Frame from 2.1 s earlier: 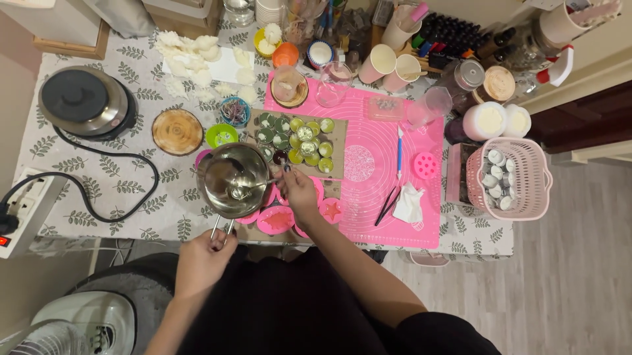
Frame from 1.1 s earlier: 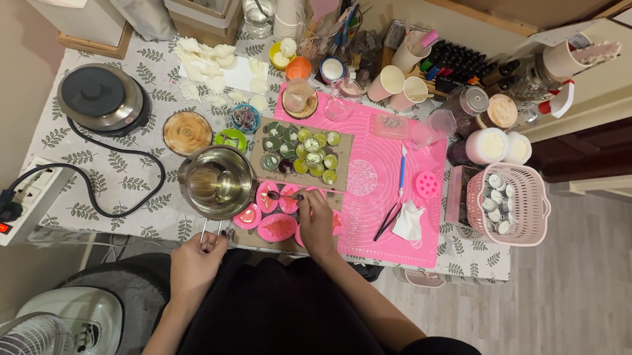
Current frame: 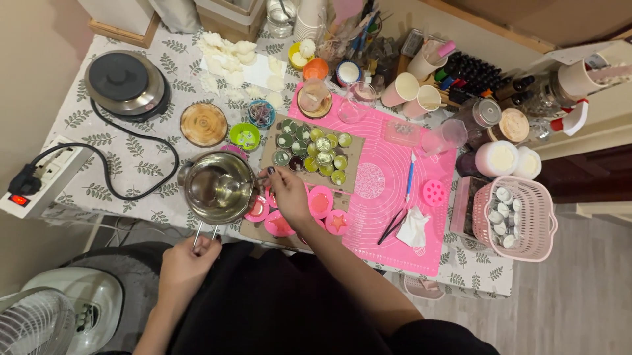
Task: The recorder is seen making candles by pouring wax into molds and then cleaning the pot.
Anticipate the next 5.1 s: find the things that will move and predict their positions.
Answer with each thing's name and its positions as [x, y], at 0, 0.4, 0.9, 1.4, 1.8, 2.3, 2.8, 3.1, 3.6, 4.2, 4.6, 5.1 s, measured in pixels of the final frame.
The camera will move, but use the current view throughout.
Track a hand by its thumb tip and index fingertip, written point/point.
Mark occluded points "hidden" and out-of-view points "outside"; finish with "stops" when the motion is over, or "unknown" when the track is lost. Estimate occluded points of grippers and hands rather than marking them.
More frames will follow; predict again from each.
stainless steel melting pot: [219, 187] [213, 190] [209, 194] [209, 197] [215, 199] [221, 198] [209, 198] [208, 196] [215, 197] stops
long metal spoon: [263, 178] [254, 191] [288, 197] [287, 204] [259, 191] [258, 195] [286, 194] [284, 197] [255, 190] [275, 192] [288, 199] [255, 179]
left hand: [216, 243]/[211, 249] [213, 246]/[208, 254] [210, 250]/[206, 257] [212, 254]/[208, 261] [214, 256]/[208, 264] [220, 253]/[210, 263] stops
right hand: [271, 171]/[262, 176] [268, 179]/[257, 187] [303, 187]/[292, 194] [290, 203]/[284, 203] [270, 183]/[262, 187] [271, 184]/[261, 192] [300, 184]/[289, 192] [287, 195]/[282, 195] [268, 179]/[260, 185] [292, 178]/[282, 187] [295, 193]/[289, 197] [268, 169]/[259, 175]

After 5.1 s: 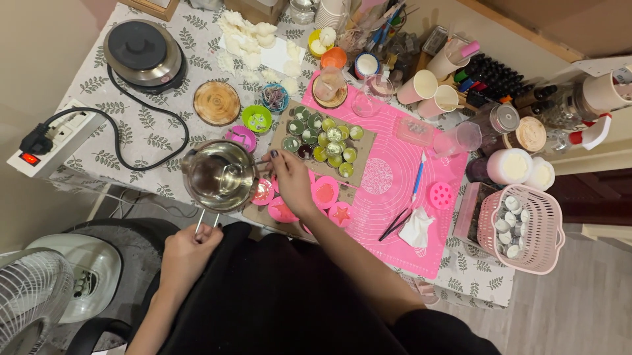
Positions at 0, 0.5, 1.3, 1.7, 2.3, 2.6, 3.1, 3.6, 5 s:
stainless steel melting pot: [220, 177] [223, 176] [215, 176] [215, 175] [232, 169] [240, 168] [269, 166] [281, 167] [277, 165]
long metal spoon: [261, 163] [256, 176] [293, 184] [296, 182] [345, 189] [337, 191] [313, 170] stops
left hand: [217, 231]/[211, 238] [219, 231]/[212, 238] [214, 230]/[208, 239] [214, 231]/[209, 237] [228, 227]/[225, 232] [232, 225]/[230, 228] [255, 219]/[246, 225] [264, 217]/[252, 222] [262, 217]/[251, 221]
right hand: [274, 155]/[265, 160] [271, 162]/[262, 169] [306, 176]/[295, 181] [317, 170]/[305, 178] [363, 187]/[349, 189] [341, 191]/[336, 189] [328, 165]/[316, 167] [335, 171]/[323, 175] [330, 168]/[318, 172]

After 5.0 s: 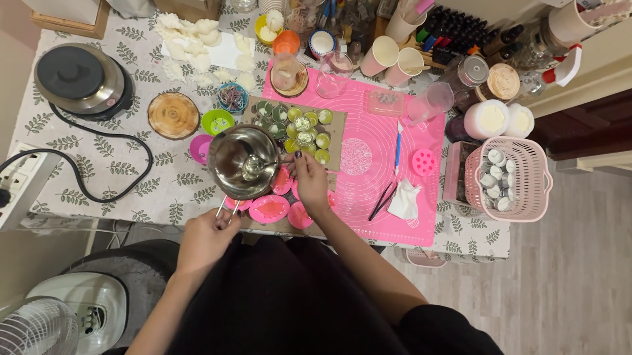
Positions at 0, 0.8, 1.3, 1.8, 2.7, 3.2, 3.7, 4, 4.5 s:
stainless steel melting pot: [243, 163] [233, 162] [256, 163] [277, 162] [264, 157] [277, 161] [275, 160] [262, 155] [264, 154]
long metal spoon: [284, 163] [318, 176] [307, 161] [307, 171] [333, 176] [313, 165] [327, 172] [339, 182] [343, 185]
left hand: [237, 218]/[227, 225] [229, 219]/[223, 223] [246, 219]/[238, 226] [260, 216]/[247, 221] [252, 213]/[243, 219] [261, 214]/[248, 219] [261, 212]/[249, 216] [252, 209]/[243, 215] [252, 210]/[242, 216]
right hand: [298, 155]/[288, 161] [330, 170]/[320, 175] [325, 153]/[312, 159] [326, 163]/[314, 169] [347, 177]/[337, 178] [331, 161]/[318, 165] [350, 165]/[336, 171] [356, 177]/[342, 183] [358, 189]/[347, 186]

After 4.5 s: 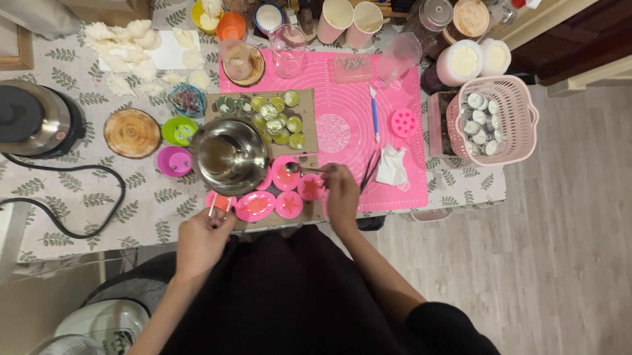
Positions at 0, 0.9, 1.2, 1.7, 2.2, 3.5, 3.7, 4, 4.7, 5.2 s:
stainless steel melting pot: [231, 158] [268, 178] [273, 176] [258, 184] [258, 189] [239, 193] [236, 197] [238, 197] [247, 189] [228, 193]
long metal spoon: [320, 171] [305, 159] [306, 170] [329, 175] [333, 176] [334, 178] [333, 188] [329, 170] [281, 165] [295, 162]
left hand: [232, 218]/[224, 225] [280, 235]/[276, 242] [286, 231]/[280, 241] [277, 237]/[272, 242] [278, 242]/[273, 247] [266, 243]/[261, 251] [264, 247]/[261, 254] [266, 247]/[264, 254] [269, 245]/[265, 252] [260, 244]/[258, 250]
right hand: [336, 171]/[325, 170] [316, 147]/[306, 154] [316, 154]/[307, 164] [347, 159]/[335, 169] [345, 171]/[336, 174] [347, 168]/[336, 176] [338, 188]/[330, 186] [345, 160]/[334, 167] [288, 151]/[281, 161] [312, 142]/[301, 154]

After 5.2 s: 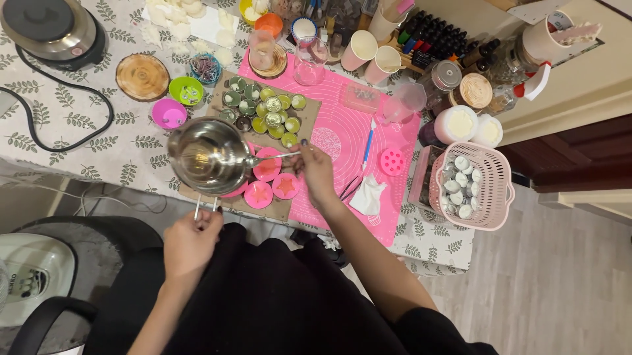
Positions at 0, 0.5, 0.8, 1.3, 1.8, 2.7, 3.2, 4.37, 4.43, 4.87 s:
stainless steel melting pot: [210, 157] [178, 157] [178, 157] [187, 155] [179, 152] [151, 151] [174, 117] hidden hidden [230, 74]
long metal spoon: [282, 156] [294, 164] [284, 147] [233, 138] [245, 162] [228, 145] [212, 159] [280, 40] [277, 52] [277, 52]
crumpled white tissue: [368, 195] [368, 195] [368, 195] [368, 195] [368, 195] [368, 195] [368, 195] [368, 195] [368, 195] [389, 203]
left hand: [219, 215]/[216, 221] [195, 215]/[194, 223] [195, 215]/[195, 223] [189, 215]/[184, 224] [189, 209]/[182, 216] [161, 210]/[158, 216] [146, 173]/[138, 176] unknown
right hand: [304, 144]/[291, 152] [295, 166]/[290, 162] [298, 141]/[288, 146] [243, 129]/[234, 133] [259, 150]/[250, 161] [222, 142]/[214, 141] [243, 154]/[229, 154] [297, 35]/[308, 37] [312, 54]/[330, 52] [382, 209]/[389, 218]

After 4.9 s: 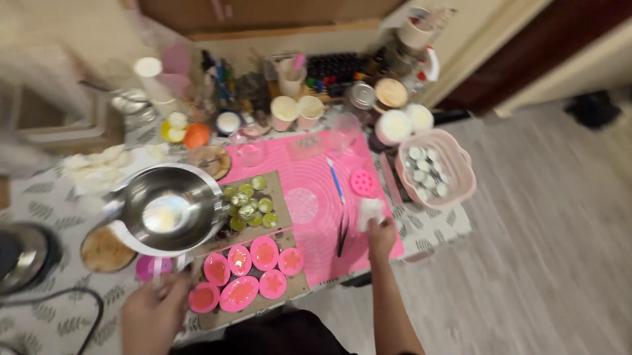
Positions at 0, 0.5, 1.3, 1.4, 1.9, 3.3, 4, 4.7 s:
stainless steel melting pot: [166, 209] [237, 208] [156, 228] [157, 229] [122, 246] [134, 231] [264, 213] [368, 194]
crumpled white tissue: [370, 212] [247, 209] [236, 211] [226, 216] [171, 239] [122, 234] [244, 223] [378, 200]
left hand: [185, 283]/[187, 290] [246, 274]/[237, 281] [186, 299]/[191, 305] [181, 302]/[185, 306] [139, 325]/[144, 326] [138, 314]/[139, 321] [250, 278]/[242, 289] [364, 247]/[355, 258]
right hand: [369, 219]/[380, 221] [275, 228]/[257, 215] [249, 209]/[239, 197] [239, 213]/[228, 204] [163, 237]/[166, 227] [137, 250]/[122, 238] [245, 230]/[239, 224] [378, 199]/[365, 191]

